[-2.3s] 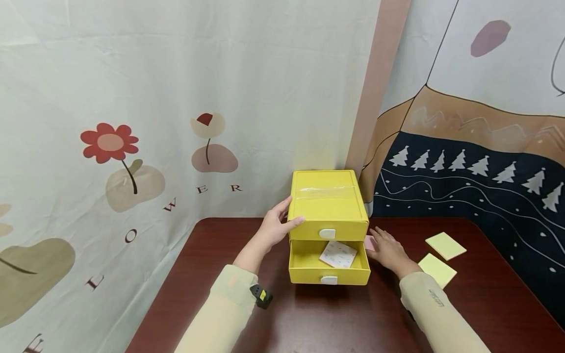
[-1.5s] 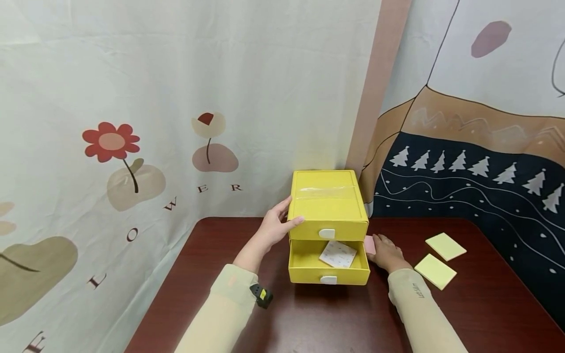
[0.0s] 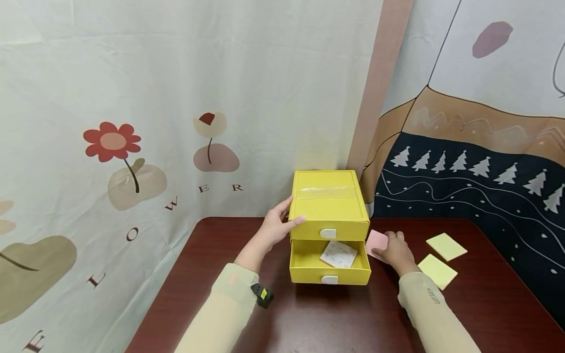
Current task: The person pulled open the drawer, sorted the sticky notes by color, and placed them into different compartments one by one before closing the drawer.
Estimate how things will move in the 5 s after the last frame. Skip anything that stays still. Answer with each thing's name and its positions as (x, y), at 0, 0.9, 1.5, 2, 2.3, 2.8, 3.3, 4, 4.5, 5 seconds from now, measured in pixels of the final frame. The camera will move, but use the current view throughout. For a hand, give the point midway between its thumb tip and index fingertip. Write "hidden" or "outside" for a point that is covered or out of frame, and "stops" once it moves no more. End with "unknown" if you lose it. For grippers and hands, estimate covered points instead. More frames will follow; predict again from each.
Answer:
pink sticky note pad: (377, 242) (379, 247) (381, 245) (386, 249) (388, 250) (389, 248) (387, 247) (382, 248) (380, 252) (362, 257)
right hand: (373, 243) (378, 243) (380, 247) (385, 253) (387, 255) (389, 256) (389, 256) (383, 259) (380, 263) (361, 268)

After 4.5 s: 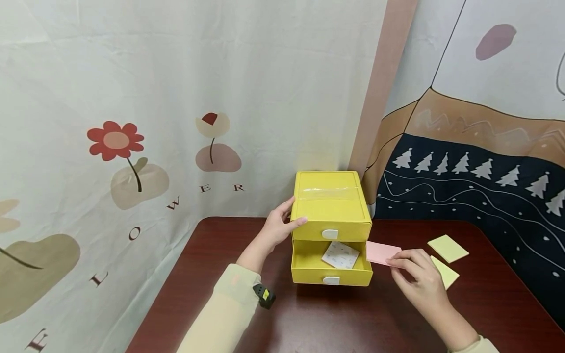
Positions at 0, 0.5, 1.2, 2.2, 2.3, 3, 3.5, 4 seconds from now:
pink sticky note pad: (382, 253) (364, 258) (339, 256) (316, 254) (314, 254) (314, 255) (317, 259) (319, 255)
right hand: (382, 264) (363, 269) (337, 265) (315, 259) (313, 259) (314, 259) (315, 258) (324, 272)

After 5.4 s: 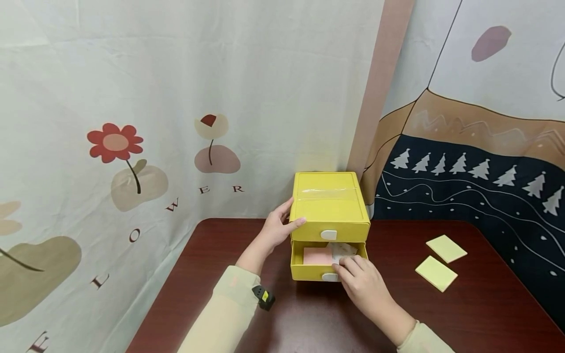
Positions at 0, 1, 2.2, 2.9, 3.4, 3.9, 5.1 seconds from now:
yellow drawer with white handle: (328, 269) (328, 262) (329, 255) (328, 252) stops
right hand: (328, 269) (332, 266) (330, 258) (329, 257) (329, 257) (326, 265) (321, 277)

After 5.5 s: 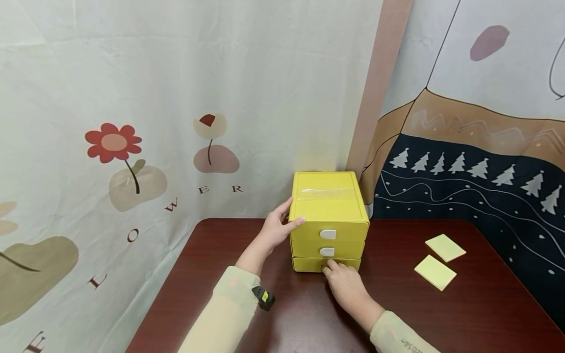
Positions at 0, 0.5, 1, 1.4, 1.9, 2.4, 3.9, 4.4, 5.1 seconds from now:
yellow drawer with string loop: (326, 265) (326, 268) (327, 271) (327, 274) (327, 277) (327, 280) stops
right hand: (321, 275) (320, 281) (322, 288) (322, 294) (322, 301) (322, 306) (319, 314) (336, 287) (401, 259)

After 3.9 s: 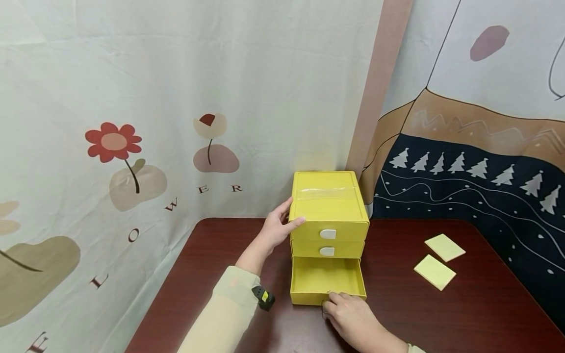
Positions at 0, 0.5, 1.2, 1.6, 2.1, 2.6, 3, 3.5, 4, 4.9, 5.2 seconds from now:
yellow sticky note pad: (434, 272) (434, 272) (434, 272) (434, 272) (429, 267) (431, 269) (431, 269) (432, 269) (431, 266) (427, 266) (423, 266)
right hand: (319, 314) (336, 287) (401, 259) (413, 259) (424, 263) (429, 273) (427, 276) (429, 275) (433, 271) (430, 266) (425, 270)

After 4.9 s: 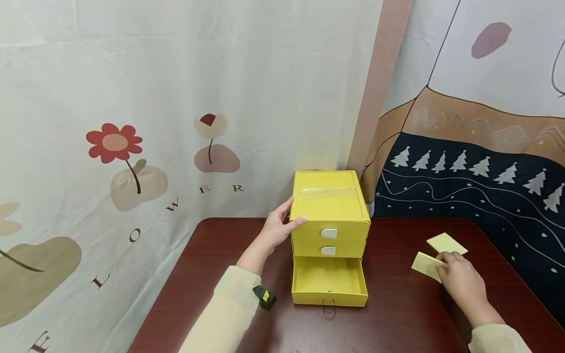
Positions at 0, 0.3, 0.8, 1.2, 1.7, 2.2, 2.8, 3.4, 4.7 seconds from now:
yellow sticky note pad: (428, 266) (425, 265) (420, 263) (413, 262) (404, 262) (390, 265) (376, 269) (363, 272) (340, 272)
right hand: (432, 265) (426, 270) (419, 268) (416, 268) (407, 271) (393, 273) (378, 276) (366, 279) (342, 276)

